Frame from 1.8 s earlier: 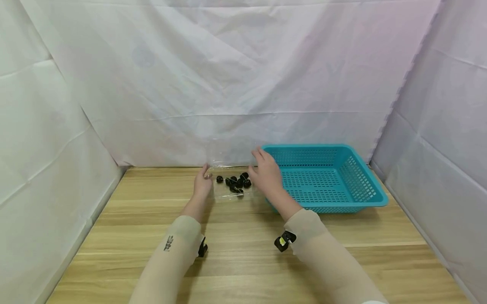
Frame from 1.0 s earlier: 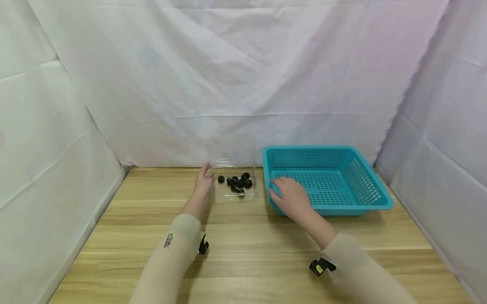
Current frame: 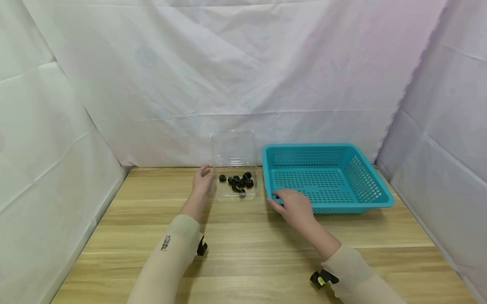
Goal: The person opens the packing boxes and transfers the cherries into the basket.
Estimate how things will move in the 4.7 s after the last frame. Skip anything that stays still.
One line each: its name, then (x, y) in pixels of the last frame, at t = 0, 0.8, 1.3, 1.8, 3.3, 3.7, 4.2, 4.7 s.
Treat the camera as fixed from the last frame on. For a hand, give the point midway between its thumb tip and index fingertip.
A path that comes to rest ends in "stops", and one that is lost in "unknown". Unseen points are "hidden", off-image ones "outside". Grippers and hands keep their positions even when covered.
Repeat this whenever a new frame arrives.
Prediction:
left hand: (211, 170) (210, 184) (209, 190) (214, 197) (213, 193) stops
right hand: (271, 199) (271, 200) (271, 200) (271, 199) (234, 181) (234, 186) (237, 190) (238, 190)

